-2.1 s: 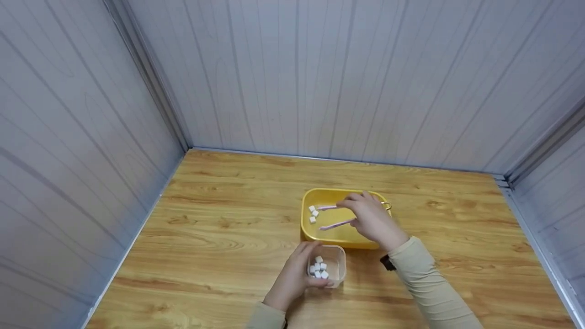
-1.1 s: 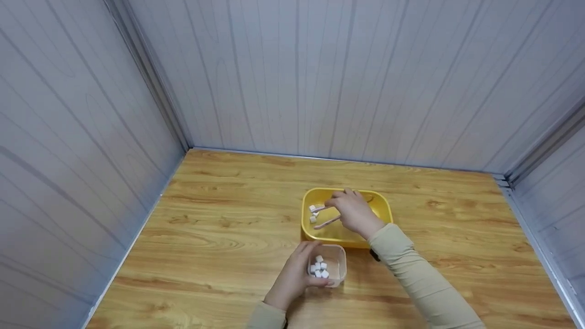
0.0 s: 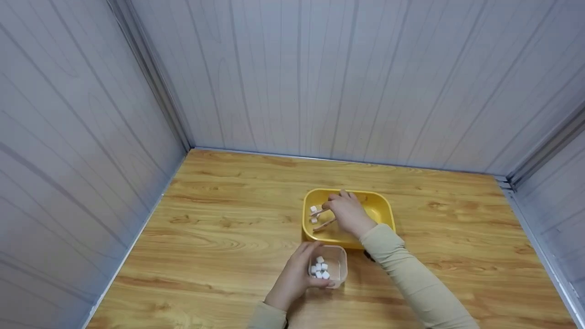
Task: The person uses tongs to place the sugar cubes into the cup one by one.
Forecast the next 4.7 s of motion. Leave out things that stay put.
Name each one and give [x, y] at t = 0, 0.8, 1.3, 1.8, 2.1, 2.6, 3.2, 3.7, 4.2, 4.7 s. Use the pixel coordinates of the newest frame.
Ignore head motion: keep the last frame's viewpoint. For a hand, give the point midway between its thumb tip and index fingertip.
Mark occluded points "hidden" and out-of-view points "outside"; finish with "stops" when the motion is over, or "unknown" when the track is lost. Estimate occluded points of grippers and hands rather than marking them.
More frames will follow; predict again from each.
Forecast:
pink tongs: [334, 215] [334, 215] [334, 216] [334, 216] [334, 216] [338, 217] [346, 215] [350, 217] [353, 223] [357, 234]
white sugar cube: [314, 220] [315, 222] [316, 226] [316, 226] [316, 226] [319, 225] [325, 223] [328, 225] [330, 230] [333, 243]
right hand: [328, 211] [330, 211] [330, 214] [330, 214] [331, 216] [333, 215] [341, 215] [345, 217] [349, 223] [354, 234]

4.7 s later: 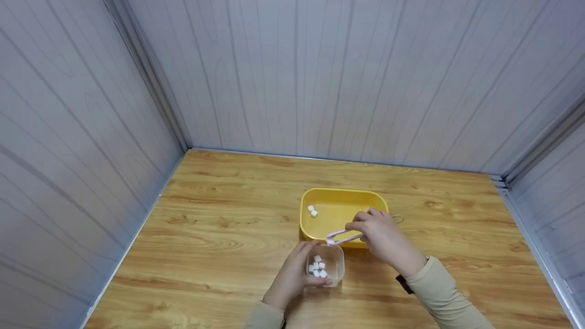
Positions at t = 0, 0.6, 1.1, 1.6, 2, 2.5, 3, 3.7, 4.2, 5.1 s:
pink tongs: [354, 233] [355, 244] [355, 244] [355, 244] [354, 246] [352, 241] [346, 217] [341, 206] [338, 206] [333, 209]
white sugar cube: [330, 241] [332, 253] [332, 253] [329, 277] stops
right hand: [351, 233] [352, 243] [352, 243] [351, 244] [349, 244] [347, 240] [345, 216] [338, 203] [335, 204] [328, 204]

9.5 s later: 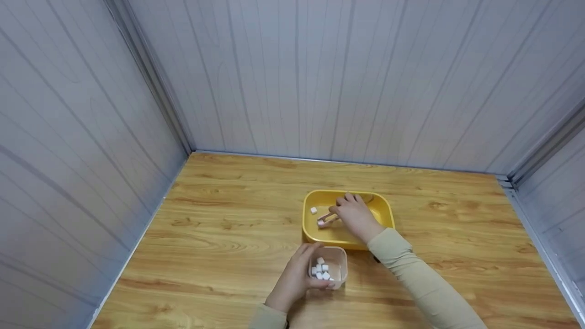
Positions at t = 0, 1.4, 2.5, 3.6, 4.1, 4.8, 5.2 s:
pink tongs: [337, 215] [354, 219] [353, 246] stops
white sugar cube: [321, 223] [333, 226] [331, 257] [332, 259] [332, 259] [332, 259] [335, 265]
right hand: [333, 213] [350, 217] [350, 247] stops

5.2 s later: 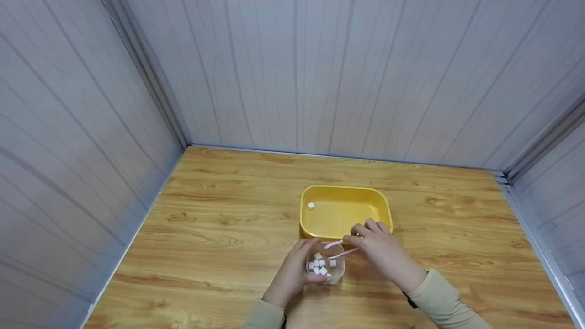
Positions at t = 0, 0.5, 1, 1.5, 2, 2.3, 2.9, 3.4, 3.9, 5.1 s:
pink tongs: [351, 245] [354, 235] [354, 223] [349, 212] [346, 204] [344, 204] [335, 203] [331, 202] stops
right hand: [346, 246] [351, 234] [352, 223] [346, 212] [341, 204] [338, 203] [332, 200] [327, 200] stops

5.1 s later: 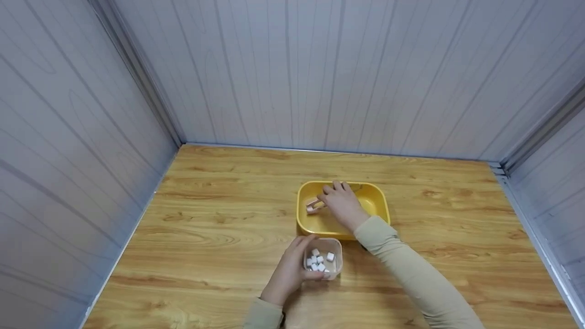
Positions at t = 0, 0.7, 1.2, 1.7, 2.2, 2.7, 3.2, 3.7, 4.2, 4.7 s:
pink tongs: [326, 199] [329, 201] [340, 199] [349, 201] [355, 212] [359, 224] [362, 242] [362, 248] [363, 249] [374, 251]
white sugar cube: [310, 208] [313, 208] [319, 205] [326, 206] [330, 217] [331, 228] [331, 246] [332, 252] [330, 266] [330, 266]
right hand: [321, 200] [325, 199] [336, 198] [344, 199] [350, 211] [355, 224] [353, 242] [354, 248] [356, 249] [369, 249]

